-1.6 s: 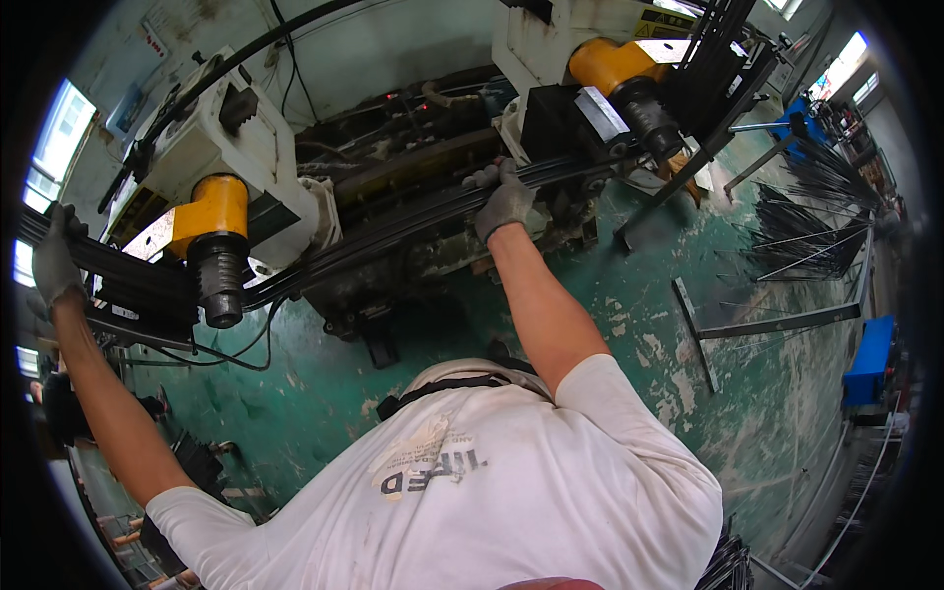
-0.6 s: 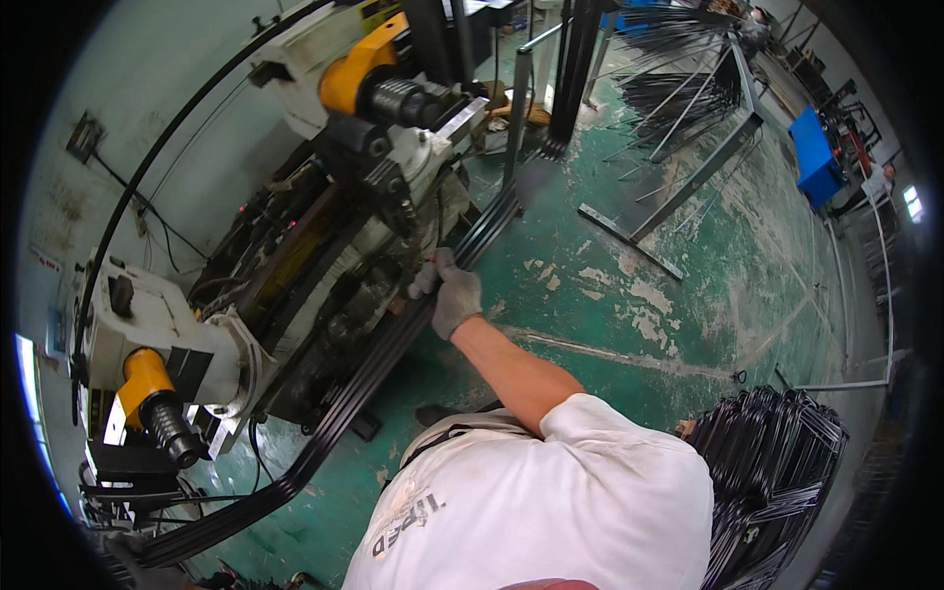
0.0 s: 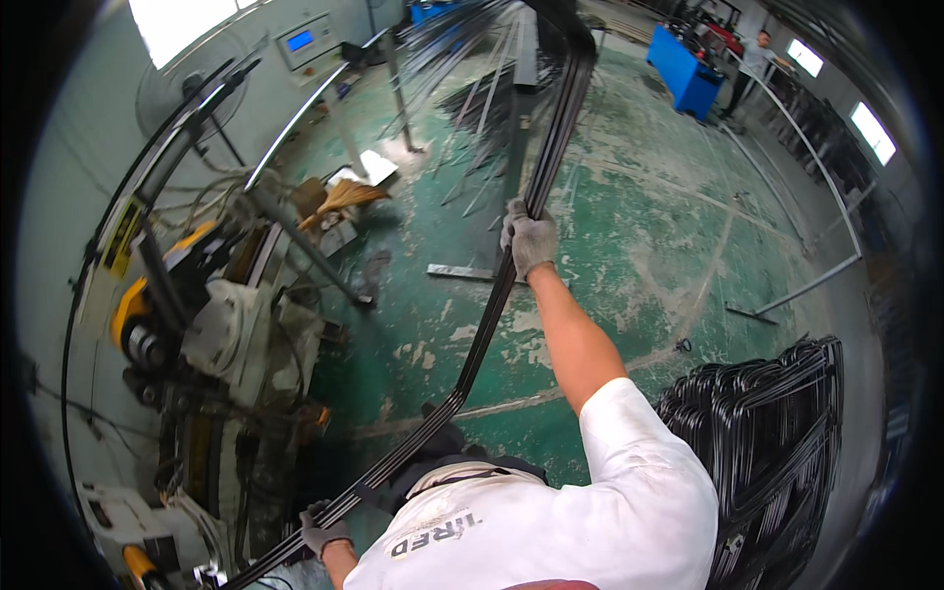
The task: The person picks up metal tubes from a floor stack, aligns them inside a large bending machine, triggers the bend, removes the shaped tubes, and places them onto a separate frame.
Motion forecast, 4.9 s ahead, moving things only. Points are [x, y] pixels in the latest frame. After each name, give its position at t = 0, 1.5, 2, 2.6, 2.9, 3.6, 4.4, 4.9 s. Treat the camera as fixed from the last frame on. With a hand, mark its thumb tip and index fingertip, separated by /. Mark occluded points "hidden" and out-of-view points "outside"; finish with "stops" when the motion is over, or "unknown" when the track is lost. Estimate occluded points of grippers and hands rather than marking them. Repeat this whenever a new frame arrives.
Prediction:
bundle of bent dark metal tubes: [501, 295] [594, 56] hidden hidden hidden hidden hidden hidden
left hand: [298, 509]/[308, 507] [509, 81]/[506, 89] [530, 107]/[509, 103] [543, 440]/[541, 442] [538, 531]/[537, 529] outside outside outside
right hand: [514, 199]/[513, 212] [567, 37]/[579, 34] [535, 236]/[528, 234] [532, 305]/[534, 301] [464, 381]/[468, 373] outside outside outside

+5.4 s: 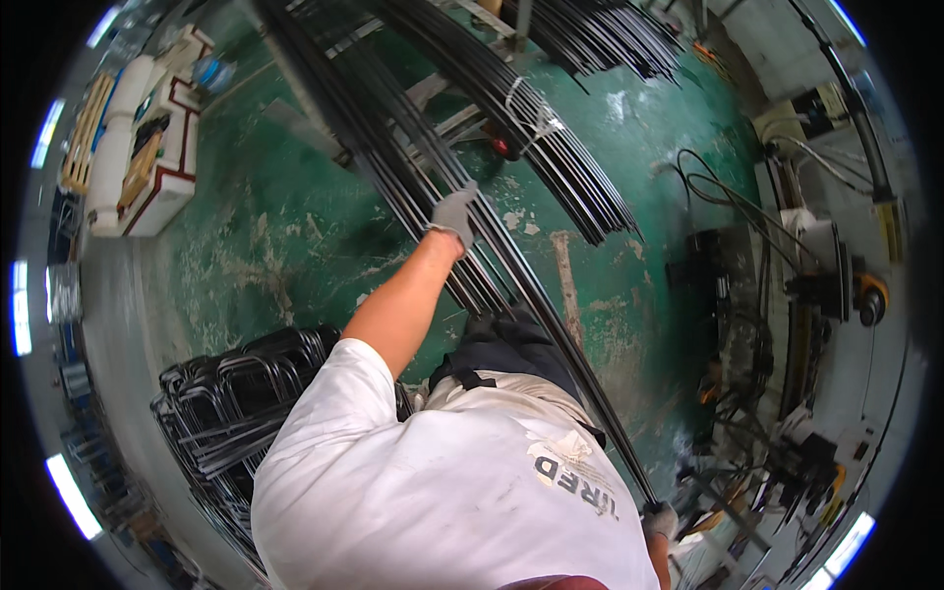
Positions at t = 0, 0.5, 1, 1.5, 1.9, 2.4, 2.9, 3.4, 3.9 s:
bundle of long dark metal tubes: [417, 136] [529, 254] [684, 317] [782, 293] [801, 314] [807, 328] [804, 345] [807, 351] [803, 338]
left hand: [473, 182]/[482, 191] [572, 261]/[574, 274] [783, 247]/[781, 254] [855, 212]/[855, 217] [835, 175]/[836, 182] [823, 161]/[823, 171] [800, 149]/[802, 154] [812, 169]/[813, 175] [818, 181]/[818, 187]
right hand: [643, 500]/[650, 505] [645, 445]/[647, 448] [715, 486]/[718, 489] [768, 452]/[769, 447] [795, 454]/[795, 446] [810, 452]/[800, 453] [808, 458]/[806, 458] [823, 407]/[820, 407] [812, 451]/[811, 447]

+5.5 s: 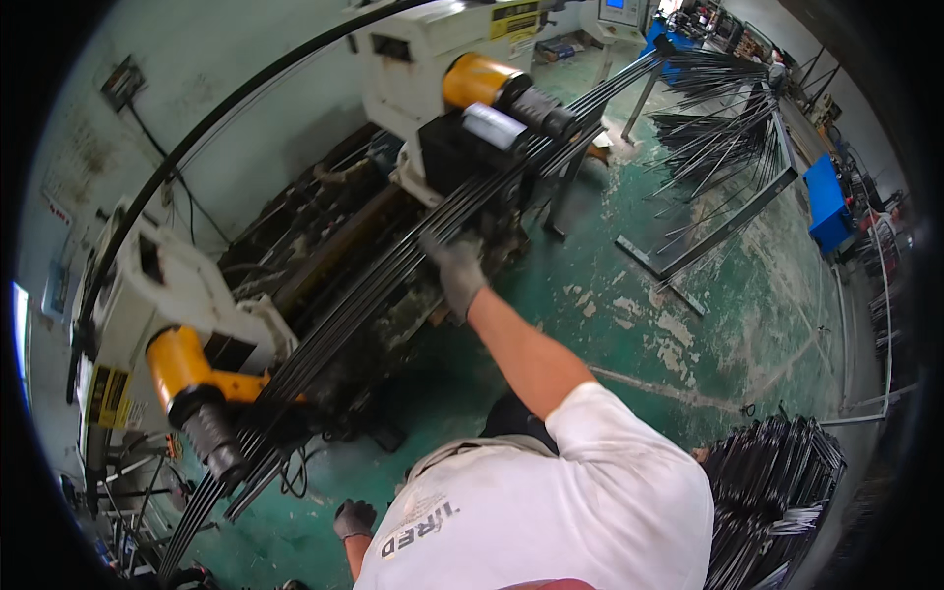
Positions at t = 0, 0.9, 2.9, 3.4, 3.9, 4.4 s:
left hand: [354, 497]/[355, 503] [498, 328]/[493, 330] [522, 403]/[520, 406] [508, 426]/[508, 426] [446, 454]/[444, 452] [382, 471]/[385, 469]
right hand: [428, 237]/[434, 246] [636, 100]/[631, 111] [636, 267]/[647, 267] [571, 302]/[573, 296] [511, 309]/[525, 313] [486, 304]/[488, 312]

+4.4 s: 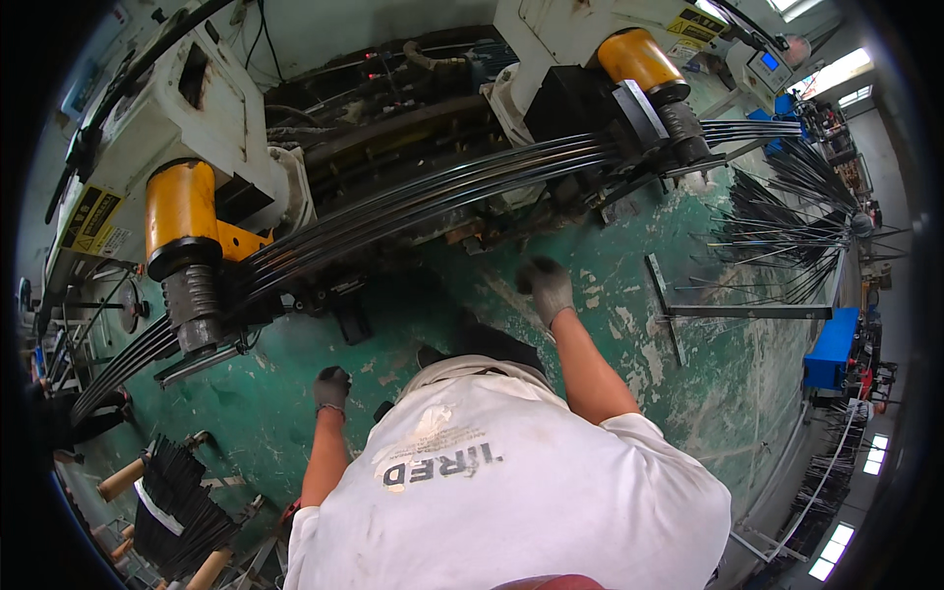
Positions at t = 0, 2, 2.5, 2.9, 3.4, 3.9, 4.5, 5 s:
bundle of long dark metal tubes: [428, 199] [393, 200] [390, 236] [393, 234] [393, 231] [404, 243] [427, 235] [449, 221]
right hand: [525, 261]/[522, 269] [508, 149]/[513, 135] [509, 149]/[512, 135] [508, 149]/[512, 134] [508, 148]/[509, 131] [501, 162]/[509, 152] stops

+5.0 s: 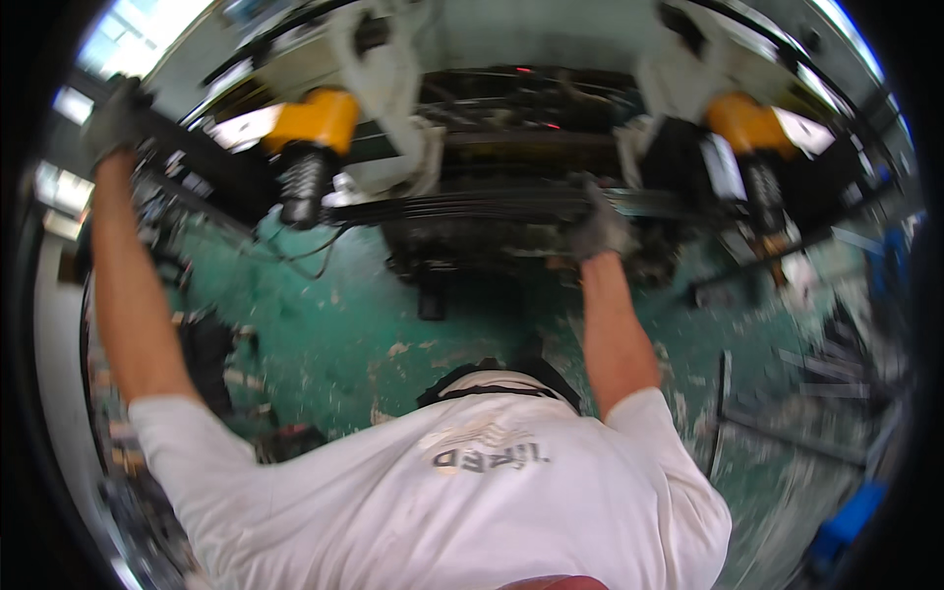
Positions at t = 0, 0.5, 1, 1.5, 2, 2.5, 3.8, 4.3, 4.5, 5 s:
bundle of long dark metal tubes: [524, 205] [549, 323] [664, 479] [760, 519] [832, 489] [857, 455] hidden hidden hidden hidden
left hand: [126, 78]/[136, 78] [129, 108]/[136, 99] [221, 259]/[235, 248] [597, 394]/[602, 403] [698, 439]/[701, 441] [748, 463]/[744, 459] [759, 513]/[755, 511] [627, 569]/[628, 566] [571, 585]/[574, 581] outside/[471, 588]
right hand: [592, 183]/[602, 180] [591, 312]/[605, 312] [684, 444]/[687, 443] [801, 515]/[792, 514] [862, 478]/[857, 479] [862, 445]/[861, 447] [864, 421]/[865, 410] [709, 470]/[711, 464] [672, 425]/[680, 415] [411, 527]/[400, 509]

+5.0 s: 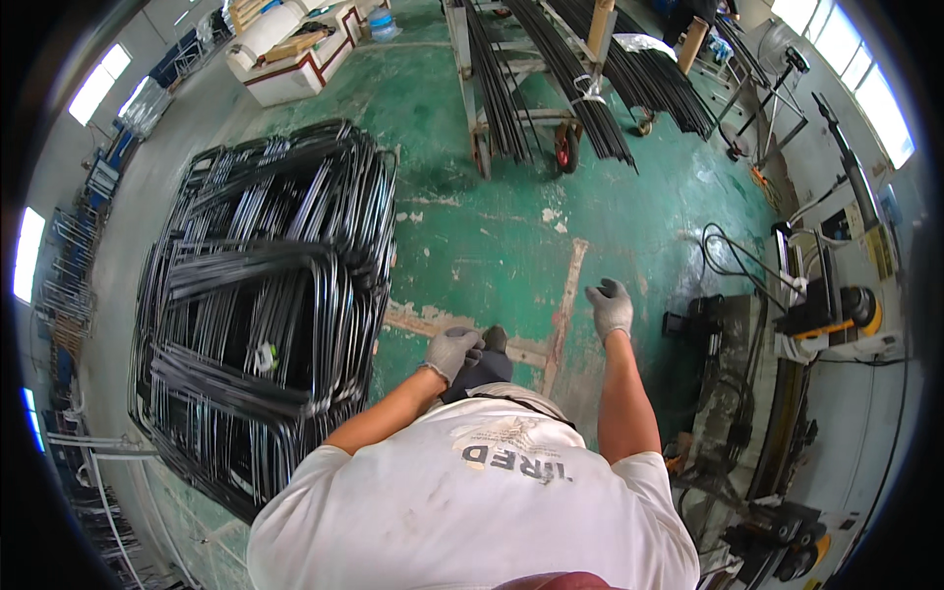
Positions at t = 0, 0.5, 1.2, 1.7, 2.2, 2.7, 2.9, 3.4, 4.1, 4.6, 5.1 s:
bundle of straight dark metal tubes: hidden hidden [512, 47] [518, 54] [517, 55] [518, 35] [519, 46] [525, 76] [700, 201] [789, 240] [833, 297]
left hand: [477, 334]/[482, 339] [443, 212]/[447, 218] [470, 138]/[472, 144] [474, 115]/[478, 122] [473, 118]/[477, 124] [502, 110]/[504, 117] [526, 104]/[529, 112] [557, 119]/[556, 125] [701, 106]/[702, 116] [804, 198]/[806, 205] [822, 176]/[825, 182]
right hand: [596, 290]/[610, 282] [527, 149]/[556, 151] [537, 145]/[541, 153] [544, 141]/[543, 148] [546, 143]/[547, 150] [550, 139]/[563, 156] [576, 216]/[590, 230] [583, 321]/[590, 332] [693, 489]/[695, 492] [772, 408]/[773, 406] [818, 426]/[817, 423]

